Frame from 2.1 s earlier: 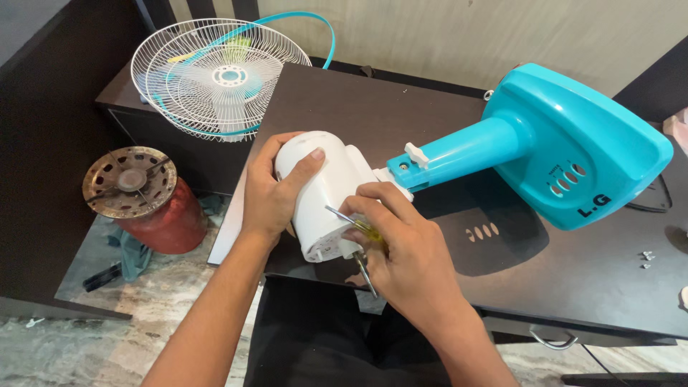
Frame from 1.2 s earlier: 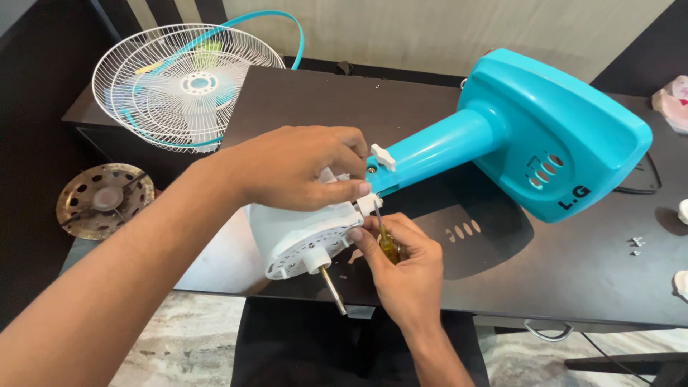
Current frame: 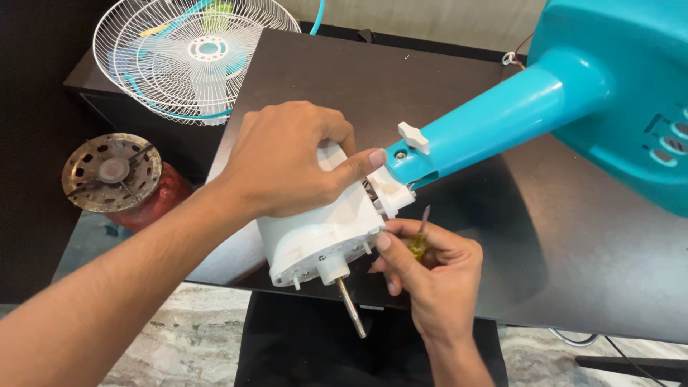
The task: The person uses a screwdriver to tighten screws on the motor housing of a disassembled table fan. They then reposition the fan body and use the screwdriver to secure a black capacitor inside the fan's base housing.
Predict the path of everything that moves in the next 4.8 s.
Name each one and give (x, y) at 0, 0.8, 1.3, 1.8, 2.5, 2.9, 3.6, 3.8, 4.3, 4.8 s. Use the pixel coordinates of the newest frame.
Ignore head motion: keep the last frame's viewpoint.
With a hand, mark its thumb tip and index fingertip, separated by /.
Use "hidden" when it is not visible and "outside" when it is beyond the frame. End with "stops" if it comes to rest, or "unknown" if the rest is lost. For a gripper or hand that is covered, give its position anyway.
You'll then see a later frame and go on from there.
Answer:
turquoise table fan body with white motor: (478, 127) (476, 80) (476, 84) (501, 91) (523, 97) (528, 96) (512, 101) (513, 97) (497, 90) (490, 86)
yellow-handled screwdriver: (417, 244) (438, 242) (442, 250) (476, 265) (463, 283) (501, 343) (487, 332) (488, 334) (474, 299) (472, 311)
left hand: (379, 163)/(342, 167) (376, 163)/(354, 162) (401, 284)/(389, 216) (387, 296)/(408, 235) (391, 296)/(410, 235) (395, 294)/(411, 234) (396, 296)/(405, 234) (396, 290)/(406, 229) (400, 287)/(400, 222) (406, 291)/(410, 220)
right hand: (380, 238)/(381, 224) (393, 239)/(402, 219) (401, 249)/(406, 230) (411, 257)/(418, 230) (438, 284)/(455, 234) (462, 318)/(478, 289) (456, 306)/(463, 276) (458, 307)/(458, 279) (461, 294)/(457, 268) (451, 301)/(457, 268)

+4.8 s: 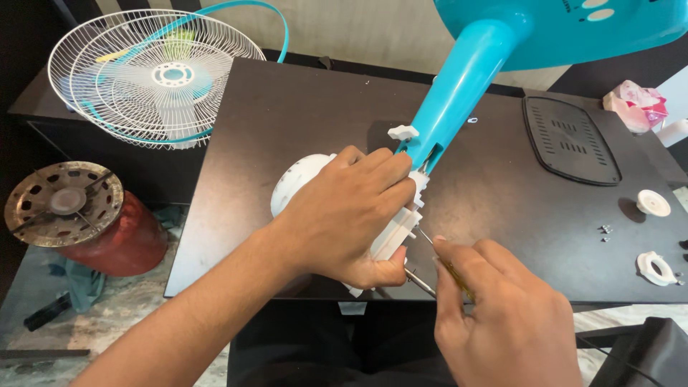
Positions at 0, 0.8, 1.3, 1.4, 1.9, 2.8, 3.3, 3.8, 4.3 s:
turquoise table fan body with white motor: (454, 99) (469, 106) (474, 105) (475, 105) (483, 107) (485, 108) stops
yellow-handled screwdriver: (454, 273) (466, 269) (468, 269) (468, 266) (464, 261) (461, 276) (460, 278) (458, 274) (467, 290)
right hand: (437, 268)/(439, 242) (447, 268)/(448, 242) (446, 269)/(444, 255) (444, 262)/(444, 247) (446, 253)/(434, 244) (434, 258)/(432, 248) (435, 253)/(437, 249) (427, 252)/(424, 246) (444, 270)/(443, 258)

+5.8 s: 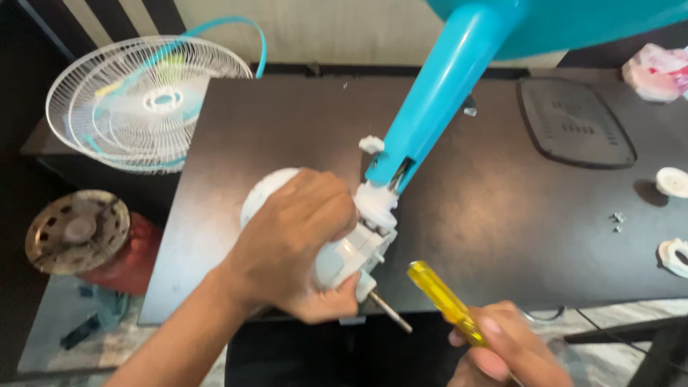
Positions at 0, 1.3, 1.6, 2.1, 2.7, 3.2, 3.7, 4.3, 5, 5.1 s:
turquoise table fan body with white motor: (435, 95) (431, 95) (430, 97) (430, 93) (429, 96) (430, 99) (430, 102) (436, 149) (422, 154) (420, 152)
yellow-handled screwdriver: (454, 310) (448, 320) (419, 300) (398, 287) (405, 281) (410, 288) (409, 300) (459, 284) (407, 277) (398, 281)
left hand: (353, 283)/(333, 234) (353, 282)/(335, 234) (352, 277)/(337, 231) (357, 279)/(335, 231) (351, 279)/(331, 234) (355, 279)/(331, 237) (359, 278)/(332, 240) (346, 278)/(335, 231) (239, 230)/(216, 171) (246, 225)/(215, 171)
right hand: (473, 343)/(454, 321) (463, 346)/(462, 320) (416, 342)/(428, 333) (404, 315)/(416, 310) (433, 328)/(426, 310) (420, 313)/(429, 309) (402, 313)/(412, 310) (465, 243)/(440, 252) (376, 255)/(358, 238) (365, 260)/(348, 242)

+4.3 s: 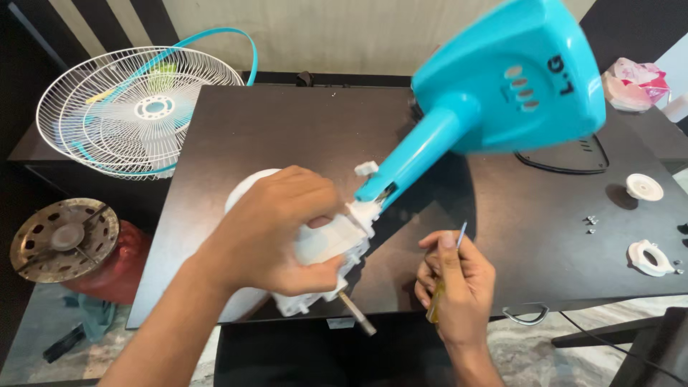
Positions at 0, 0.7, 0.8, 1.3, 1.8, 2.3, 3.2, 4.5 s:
turquoise table fan body with white motor: (419, 151) (408, 156) (406, 155) (408, 155) (417, 156) (420, 160) stops
yellow-handled screwdriver: (444, 277) (396, 272) (387, 275) (388, 275) (404, 281) (440, 195) (398, 184) (622, 291)
left hand: (337, 267)/(327, 224) (240, 225)/(217, 172) (245, 221)/(216, 172) (241, 218)/(215, 177) (297, 309)/(230, 176) (296, 279)/(235, 172) (226, 262)/(201, 71) (238, 287)/(160, 232)
right hand: (448, 239)/(426, 248) (367, 251)/(350, 236) (356, 256)/(340, 240) (360, 257)/(341, 245) (393, 245)/(373, 226) (413, 230)/(416, 172) (392, 194)/(384, 144) (561, 249)/(593, 223)

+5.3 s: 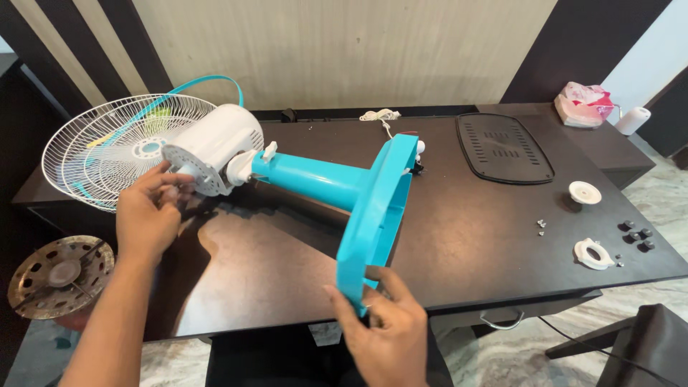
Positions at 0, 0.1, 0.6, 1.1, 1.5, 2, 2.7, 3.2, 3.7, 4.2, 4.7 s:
turquoise table fan body with white motor: (323, 181) (315, 177) (307, 178) (310, 181) (310, 181) (293, 187) (300, 183) stops
yellow-handled screwdriver: (376, 318) (352, 315) (390, 172) (410, 93) (405, 109) (474, 131) (470, 151) (443, 158) (467, 159) (494, 186) (406, 273)
bundled white power cord with plug: (378, 115) (378, 115) (378, 115) (378, 115) (369, 108) (422, 143) (424, 173) stops
white cylindrical capacitor: (419, 147) (419, 147) (419, 147) (419, 147) (419, 147) (417, 165) (432, 179) (432, 179) (440, 185) (458, 192) (382, 245)
left hand: (173, 193)/(190, 179) (173, 183)/(188, 172) (176, 161)/(180, 157) (170, 158)/(168, 150) (170, 156)/(161, 153) (169, 151)/(164, 152) (199, 224)/(180, 221) (194, 211)/(204, 216) (180, 228)/(213, 229) (227, 325)/(211, 270) (272, 307)/(238, 279)
right hand: (333, 292)/(344, 277) (310, 289)/(323, 274) (291, 297)/(295, 286) (387, 99)/(409, 113) (389, 123)/(402, 132) (443, 143)/(455, 157) (451, 164)/(439, 142) (425, 156)/(416, 150) (440, 173)/(441, 167) (451, 207)/(460, 185) (365, 256)/(389, 233)

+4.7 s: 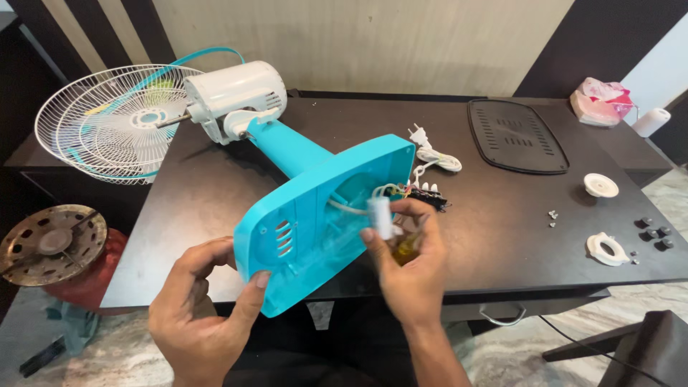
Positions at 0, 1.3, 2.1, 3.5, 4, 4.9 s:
yellow-handled screwdriver: (404, 247) (473, 222) (463, 281) (494, 235) (492, 230) (489, 220)
bundled white power cord with plug: (436, 158) (436, 158) (436, 158) (442, 238) (452, 262) (447, 285)
white cylindrical capacitor: (381, 217) (343, 194) (343, 194) (343, 194) hidden hidden
black push-button switch block with wires: (427, 198) (426, 205) (397, 251) (467, 196) (439, 232) (410, 229)
left hand: (263, 273)/(228, 242) (252, 269)/(217, 245) (396, 272)/(391, 239) (457, 183)/(454, 169) (443, 213)/(459, 172) (443, 248)/(430, 241)
right hand: (363, 228)/(388, 206) (444, 211)/(447, 199) (428, 248)/(422, 238) (465, 197)/(478, 186) (460, 192)/(457, 197) (454, 204)/(439, 209)

